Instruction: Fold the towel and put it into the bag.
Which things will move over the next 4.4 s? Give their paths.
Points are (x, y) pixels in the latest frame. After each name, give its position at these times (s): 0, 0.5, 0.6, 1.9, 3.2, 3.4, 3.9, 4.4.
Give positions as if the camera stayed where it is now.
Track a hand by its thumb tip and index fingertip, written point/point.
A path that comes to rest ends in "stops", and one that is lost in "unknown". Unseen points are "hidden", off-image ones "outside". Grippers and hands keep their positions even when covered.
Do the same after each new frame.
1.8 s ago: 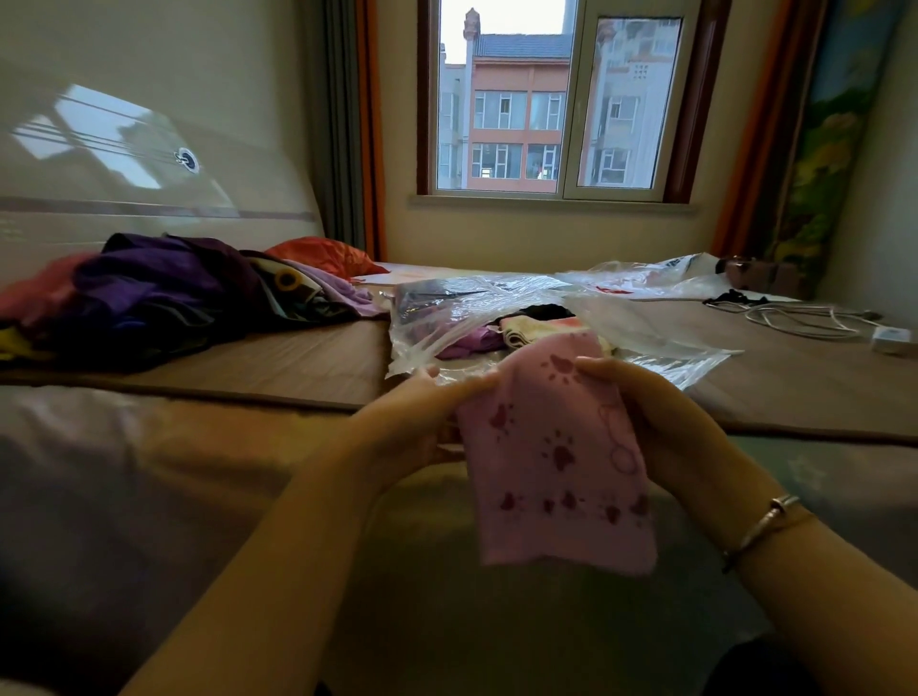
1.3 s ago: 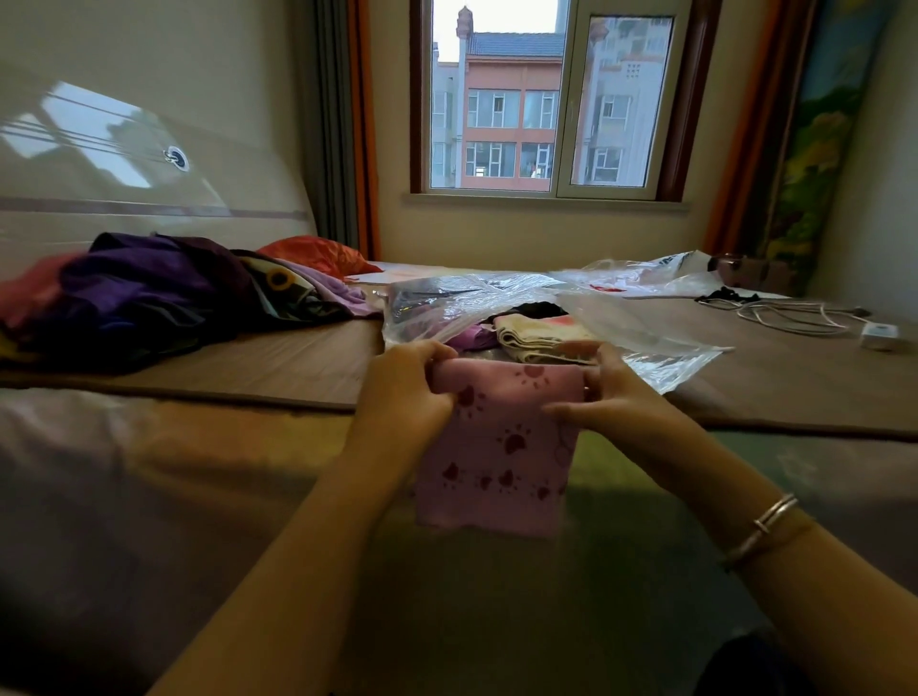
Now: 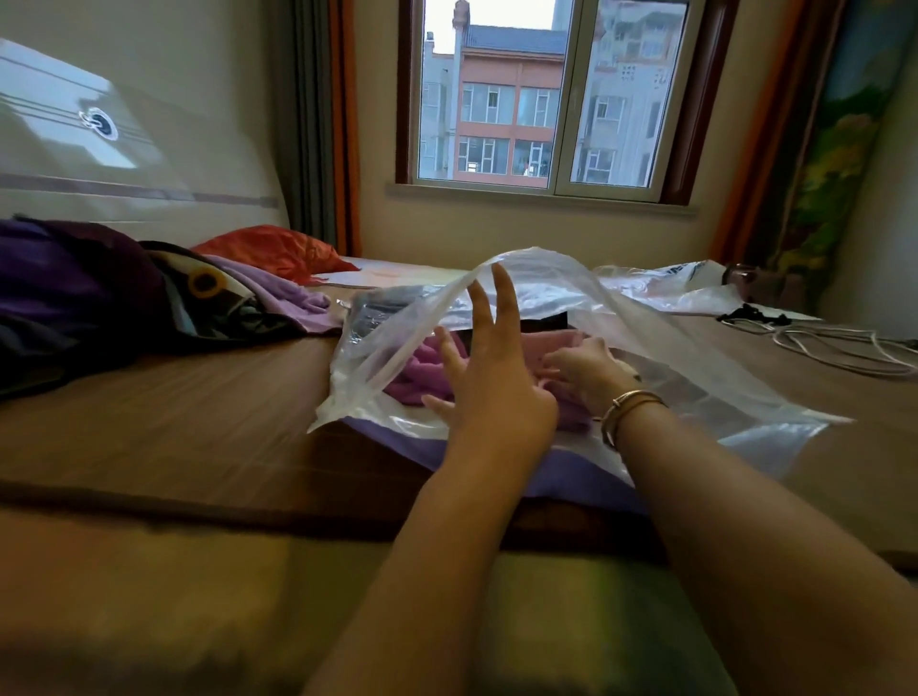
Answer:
pink paw-print towel: (545, 366) (558, 370) (561, 365) hidden (552, 394) stops
purple towel: (36, 273) (36, 273) (36, 273) (36, 273) (329, 524) (347, 543) (399, 593) (427, 648)
left hand: (512, 378)/(503, 251) (510, 400)/(500, 274) (503, 409)/(503, 285) outside (67, 610)/(7, 538) (180, 628)/(122, 587) (277, 673)/(295, 618) (300, 625)/(323, 582)
right hand: (538, 349)/(565, 339) (513, 400)/(523, 353) (517, 397)/(525, 350) (128, 420)/(158, 392) (288, 632)/(270, 599) (359, 687)/(333, 652) (280, 609)/(343, 579) outside

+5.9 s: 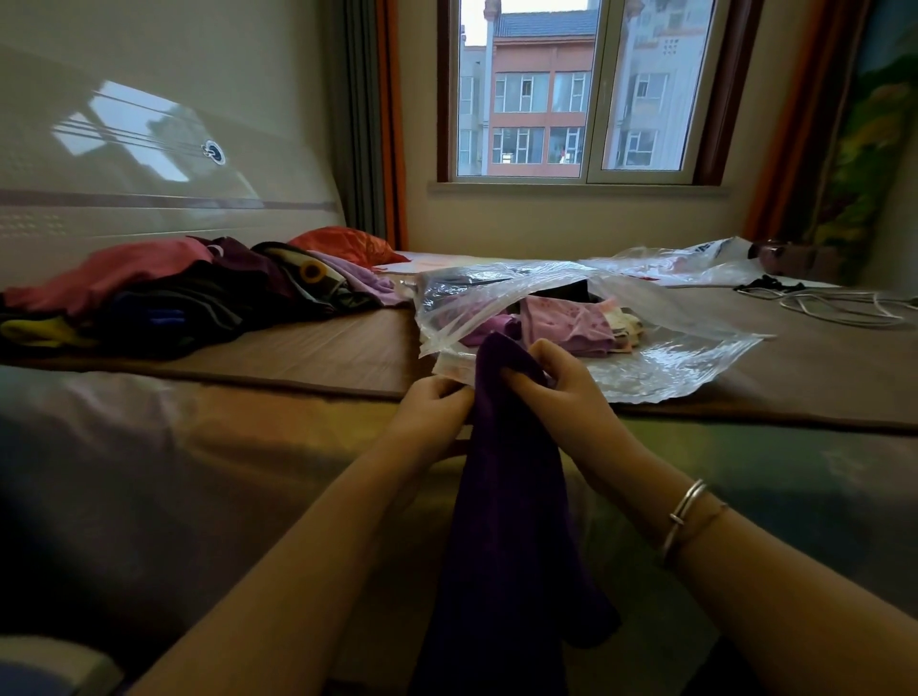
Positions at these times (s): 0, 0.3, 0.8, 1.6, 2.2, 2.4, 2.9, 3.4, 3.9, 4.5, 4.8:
purple towel: (505, 524) (496, 516) (501, 526) (485, 525) (496, 521) (503, 532) (538, 500) (534, 508) (543, 474) (555, 441) (563, 464)
left hand: (485, 385)/(503, 384) (442, 378)/(455, 368) (463, 376)/(473, 360) (493, 363)/(499, 362) (475, 360)/(488, 350) (444, 352)/(448, 338) (395, 353)/(421, 346) (431, 346)/(398, 315) (417, 348)/(406, 338) (401, 295)/(392, 280) (411, 364)/(423, 357)
right hand: (501, 368)/(510, 378) (529, 372)/(526, 359) (506, 373)/(513, 397) (495, 361)/(482, 373) (543, 486)/(518, 476) (550, 489)/(546, 494) (567, 411)/(597, 395) (568, 402)/(561, 415) (570, 394)/(590, 378) (696, 328)/(693, 322) (701, 357)/(683, 340)

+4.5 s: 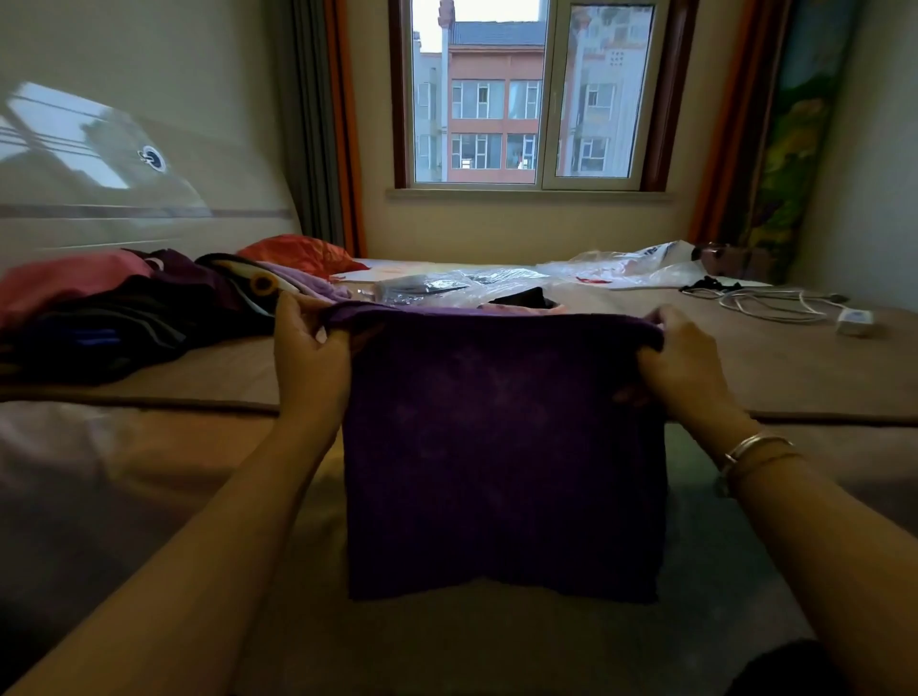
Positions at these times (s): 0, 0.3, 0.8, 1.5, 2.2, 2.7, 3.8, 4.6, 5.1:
purple towel: (505, 452) (512, 474) (508, 511) (517, 486) (499, 498) (519, 504) (547, 419) (528, 311) (528, 301)
clear plastic storage bag: (480, 288) (480, 288) (480, 288) (480, 288) (480, 288) (480, 288) (480, 288) (517, 253) (524, 291)
left hand: (348, 311)/(336, 297) (360, 380)/(372, 373) (381, 444)/(382, 457) (360, 433)/(385, 399) (373, 437)/(370, 420) (426, 396)/(413, 391) (481, 348)/(454, 332) (496, 220)/(468, 219) (487, 230)/(489, 225)
right hand: (636, 334)/(633, 328) (642, 361)/(625, 346) (634, 404)/(629, 430) (643, 436)/(617, 401) (625, 462)/(620, 447) (597, 431)/(594, 437) (539, 373)/(525, 386) (551, 285)/(575, 286) (500, 340)/(499, 301)

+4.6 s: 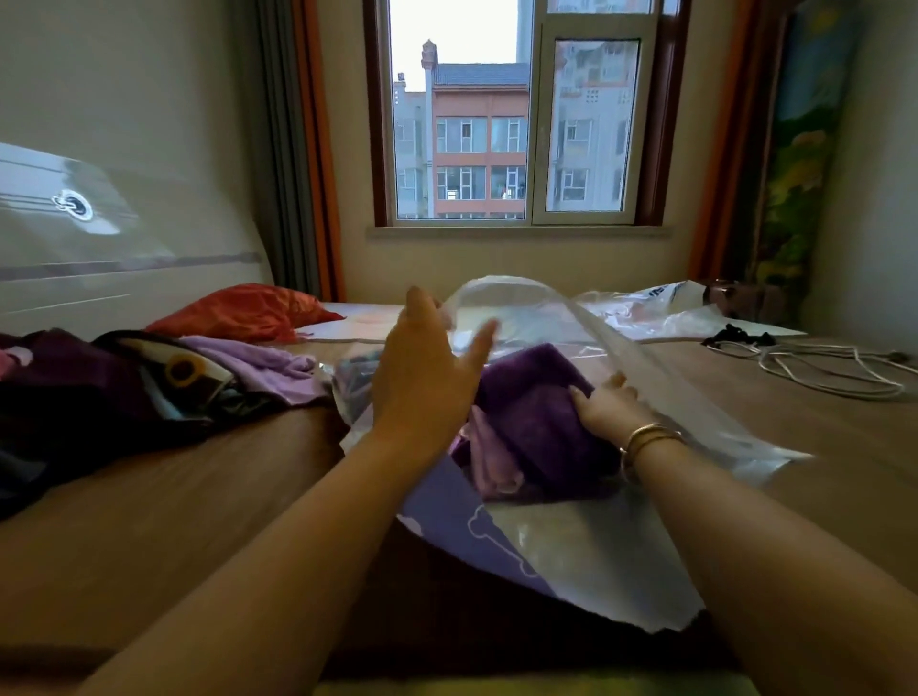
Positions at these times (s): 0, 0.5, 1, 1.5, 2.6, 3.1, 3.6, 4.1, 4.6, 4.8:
purple towel: (542, 419) (543, 407) (537, 402) (546, 440) stops
coral pink towel: (11, 360) (11, 360) (11, 360) (11, 360) (11, 360) (11, 360) (11, 360) (13, 436) (40, 432) (151, 447)
clear plastic storage bag: (559, 445) (569, 466) (552, 443) (544, 486) (549, 468) stops
blue cloth: outside outside outside outside outside outside (24, 607) (3, 672) outside outside
left hand: (500, 317)/(453, 316) (485, 334)/(486, 321) (484, 346)/(477, 335) (356, 544)/(327, 478) outside outside outside outside outside outside
right hand: (576, 386)/(607, 381) (504, 464)/(500, 404) (505, 445)/(509, 396) (410, 625)/(420, 587) outside (11, 534)/outside (161, 598)/(146, 629) outside outside outside

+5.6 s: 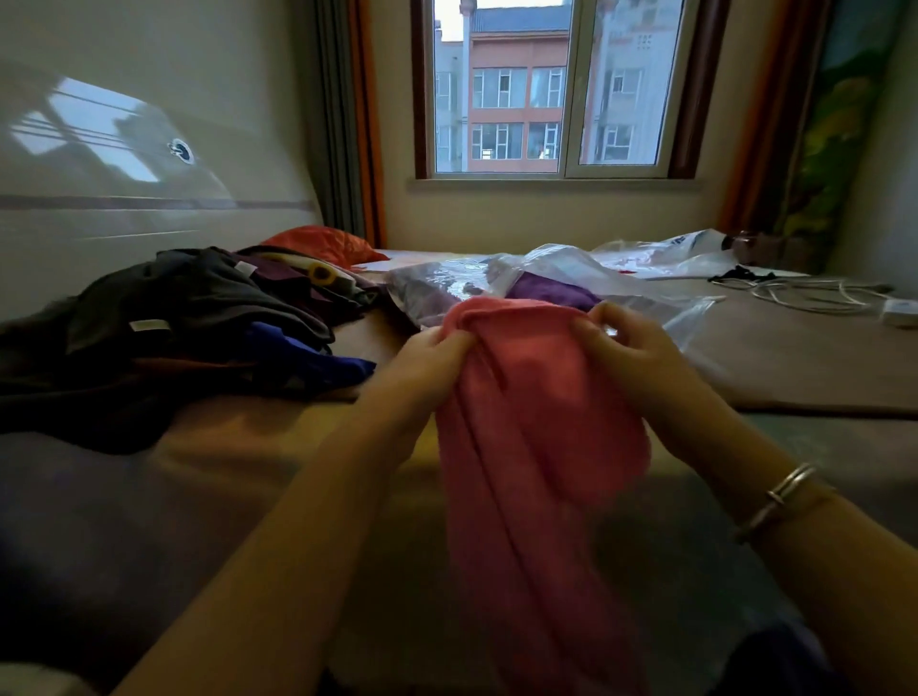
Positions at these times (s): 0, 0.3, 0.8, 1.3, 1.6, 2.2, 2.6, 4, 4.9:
coral pink towel: (538, 445) (529, 462) (489, 451) (467, 459) (479, 457) (481, 462) (479, 476) (497, 489) (496, 486)
left hand: (473, 329)/(490, 341) (472, 391)/(468, 373) (397, 383)/(408, 387) (474, 354)/(484, 352) (469, 349)/(473, 335) (464, 360)/(479, 313) (489, 382)/(489, 342) (492, 354)/(496, 351) (498, 375)/(489, 346)
right hand: (568, 316)/(573, 339) (590, 309)/(590, 332) (613, 322)/(619, 314) (510, 385)/(490, 355) (505, 370)/(514, 380) (508, 386)/(491, 384) (521, 356)/(500, 354) (481, 356)/(484, 374) (508, 344)/(496, 336)

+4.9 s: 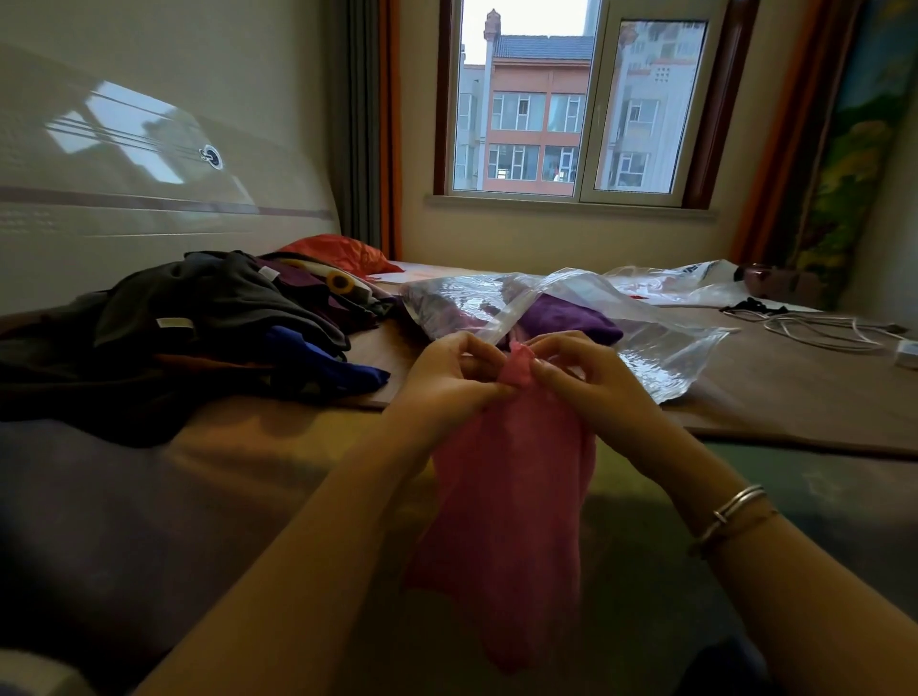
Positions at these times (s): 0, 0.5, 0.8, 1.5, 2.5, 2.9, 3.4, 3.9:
coral pink towel: (509, 502) (553, 483) (573, 457) (528, 461) (495, 447) (489, 445) (476, 424) (492, 404)
left hand: (516, 392)/(509, 363) (507, 442)/(512, 432) (486, 368)/(494, 363) (384, 389)/(401, 388) (509, 461)/(512, 445) (504, 498)/(518, 444) (501, 498)/(510, 453) (453, 388)/(453, 397)
right hand: (527, 363)/(515, 354) (639, 308)/(631, 311) (717, 290)/(708, 300) (651, 340)/(654, 351) (605, 458)/(612, 467) (580, 538)/(623, 491) (605, 472)/(570, 435) (552, 438)/(539, 404)

